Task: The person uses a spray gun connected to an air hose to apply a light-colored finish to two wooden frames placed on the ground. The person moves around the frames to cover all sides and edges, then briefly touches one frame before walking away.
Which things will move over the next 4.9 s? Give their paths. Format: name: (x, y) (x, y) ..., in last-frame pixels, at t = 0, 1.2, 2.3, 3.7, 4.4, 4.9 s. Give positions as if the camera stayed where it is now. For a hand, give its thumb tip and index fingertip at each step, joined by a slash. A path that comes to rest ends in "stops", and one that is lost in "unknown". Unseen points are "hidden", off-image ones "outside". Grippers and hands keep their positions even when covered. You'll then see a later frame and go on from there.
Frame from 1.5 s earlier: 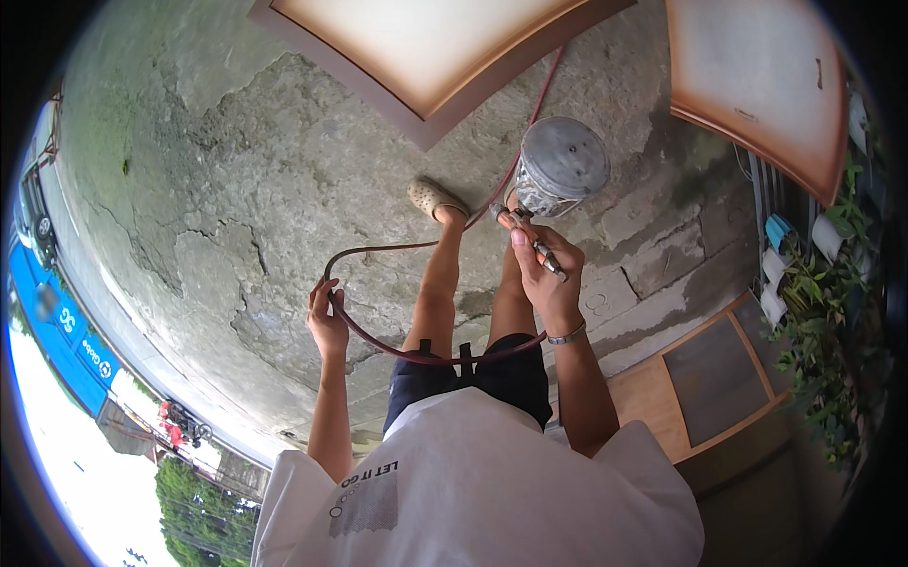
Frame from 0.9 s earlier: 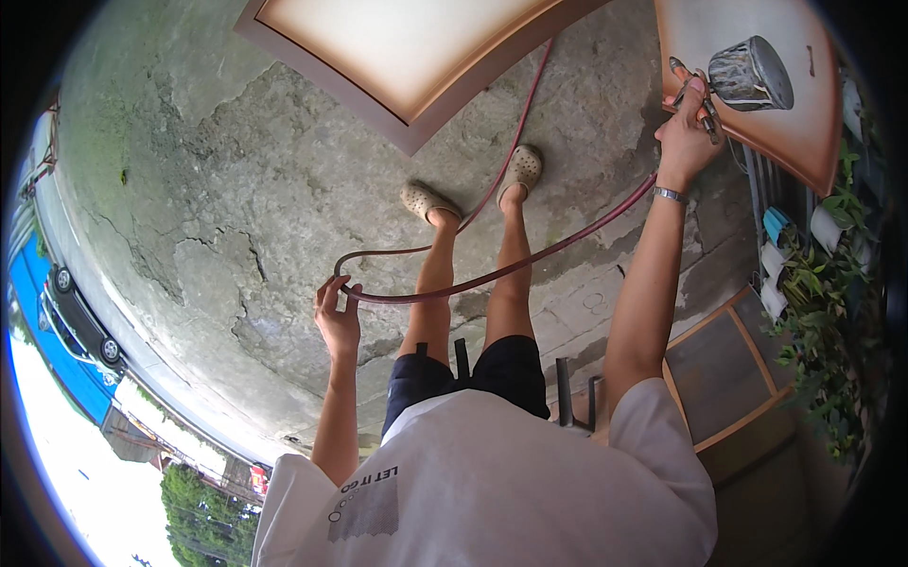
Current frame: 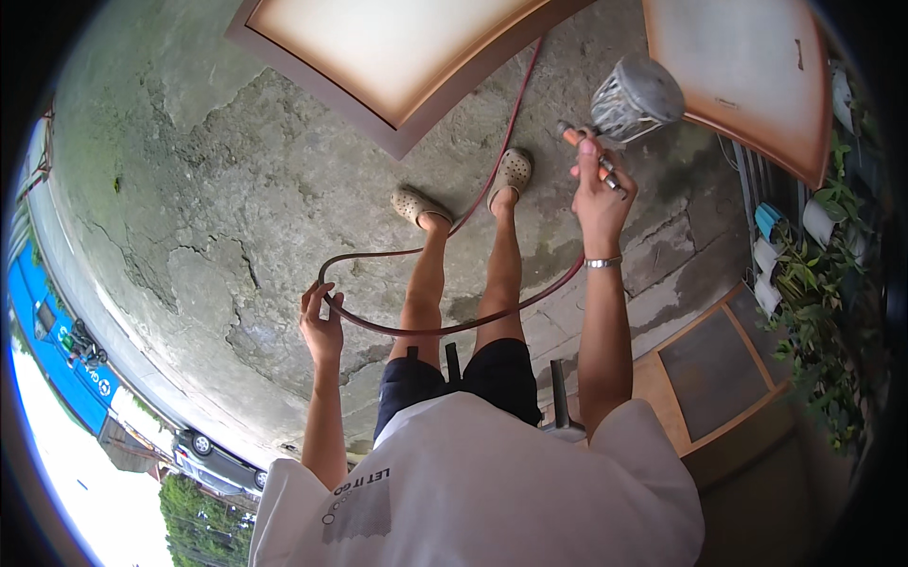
spray gun with metal paint cup: (614, 122) (555, 165) (857, 144) hidden outside hidden
red air hose: (440, 330) (425, 349) (596, 283) (664, 20) (744, 149) (686, 66)
left hand: (338, 295)/(329, 284) (335, 306)/(326, 293) (430, 268)/(421, 270) (592, 176)/(583, 181) (604, 223)/(593, 226) (616, 216)/(606, 220)
right hand: (579, 146)/(575, 136) (521, 195)/(523, 185) (838, 162)/(820, 145) unknown

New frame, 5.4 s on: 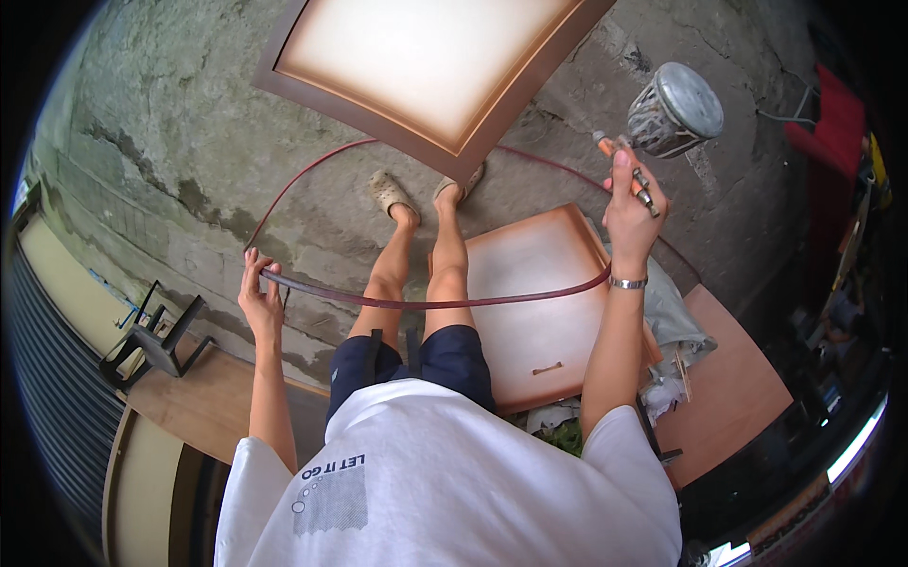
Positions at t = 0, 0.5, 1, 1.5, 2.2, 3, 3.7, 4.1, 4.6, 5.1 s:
spray gun with metal paint cup: (651, 135) (617, 157) (712, 96) (570, 235) (727, 94) (641, 286) hidden hidden hidden hidden
red air hose: (426, 305) (415, 329) (446, 263) (396, 350) (452, 253) (424, 347) (590, 219) (687, 161) (736, 138) (670, 29)
left hand: (275, 264)/(270, 260) (276, 258)/(271, 256) (283, 258)/(277, 258) (276, 256)/(271, 256) (283, 260)/(279, 262) (302, 265)/(293, 267) (426, 265)/(422, 273) (565, 251)/(560, 256) (633, 232)/(628, 235) (641, 185)/(636, 189)
right hand: (621, 153)/(616, 148) (589, 181)/(586, 174) (682, 93)/(672, 94) (547, 262)/(547, 257) (701, 85)/(684, 87) (607, 314)/(600, 295) unknown

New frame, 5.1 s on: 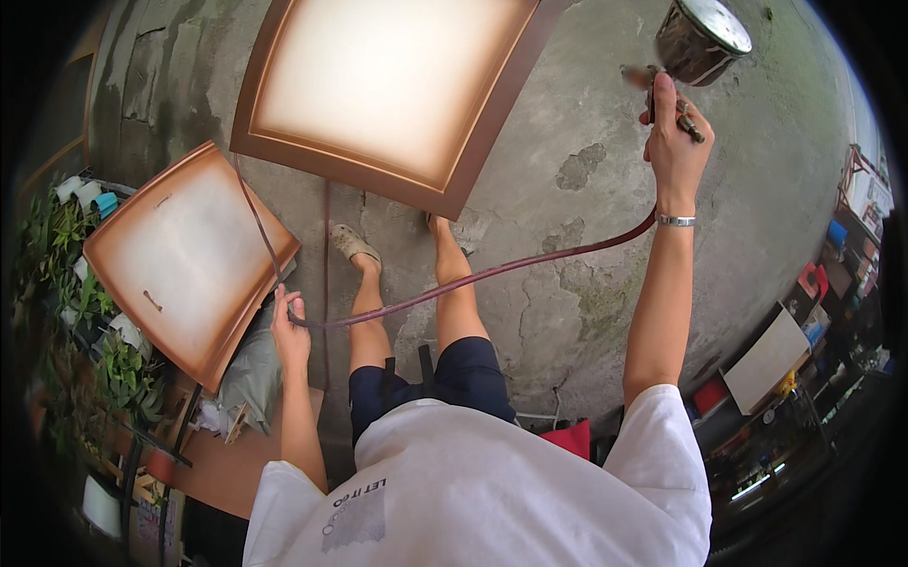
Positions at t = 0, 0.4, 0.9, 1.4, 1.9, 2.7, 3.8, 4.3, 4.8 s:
spray gun with metal paint cup: (687, 68) (674, 74) (568, 249) (697, 82) (639, 182) (671, 193) (616, 183) stops
red air hose: (468, 279) (469, 288) (421, 370) (464, 260) (438, 332) (466, 282) (511, 232) stops
left hand: (297, 298)/(296, 295) (297, 301)/(296, 297) (282, 307)/(283, 306) (289, 305)/(289, 301) (280, 309)/(281, 305) (324, 321)/(319, 310) (451, 231)/(446, 195) (449, 235)/(448, 200) (435, 269)/(435, 241)
right hand: (657, 79)/(646, 98) (650, 82)/(637, 101) (547, 282)/(550, 286) (682, 72)/(658, 89) (618, 195)/(601, 203) (699, 191)/(668, 177) (633, 203)/(610, 197) (634, 207)/(611, 199) (627, 200)/(601, 197)

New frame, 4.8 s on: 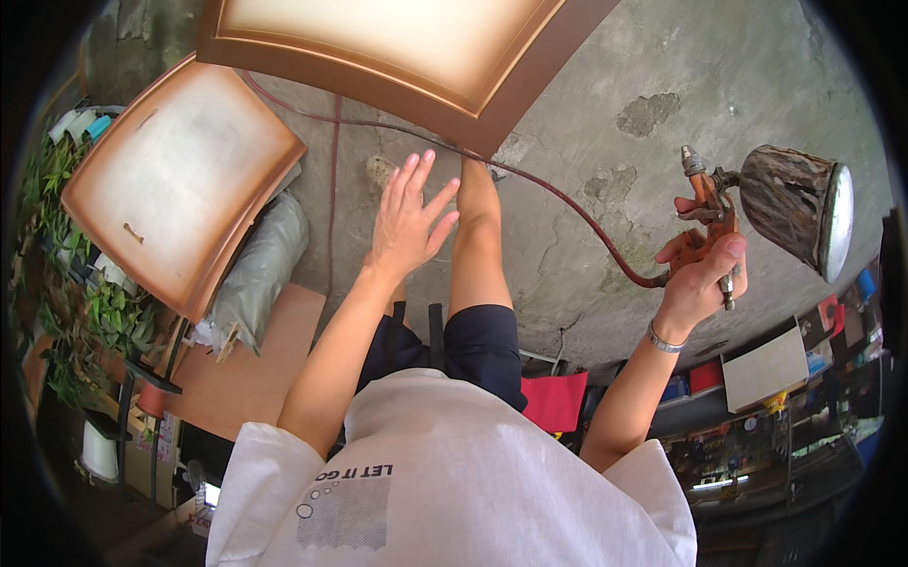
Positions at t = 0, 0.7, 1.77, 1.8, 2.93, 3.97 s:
spray gun with metal paint cup: (749, 210) (549, 470) outside outside (266, 487) (271, 477)
red air hose: (556, 191) (351, 320) (427, 537) (422, 534) (348, 477) (327, 442)
left hand: (452, 214)/(457, 181) (444, 305)/(443, 310) (402, 542)/(384, 529) (396, 532)/(380, 517) (458, 395)/(465, 390) (434, 391)/(431, 386)
right hand: (746, 232)/(701, 195) (513, 452)/(526, 394) outside outside (305, 505)/(288, 502) (398, 459)/(402, 448)

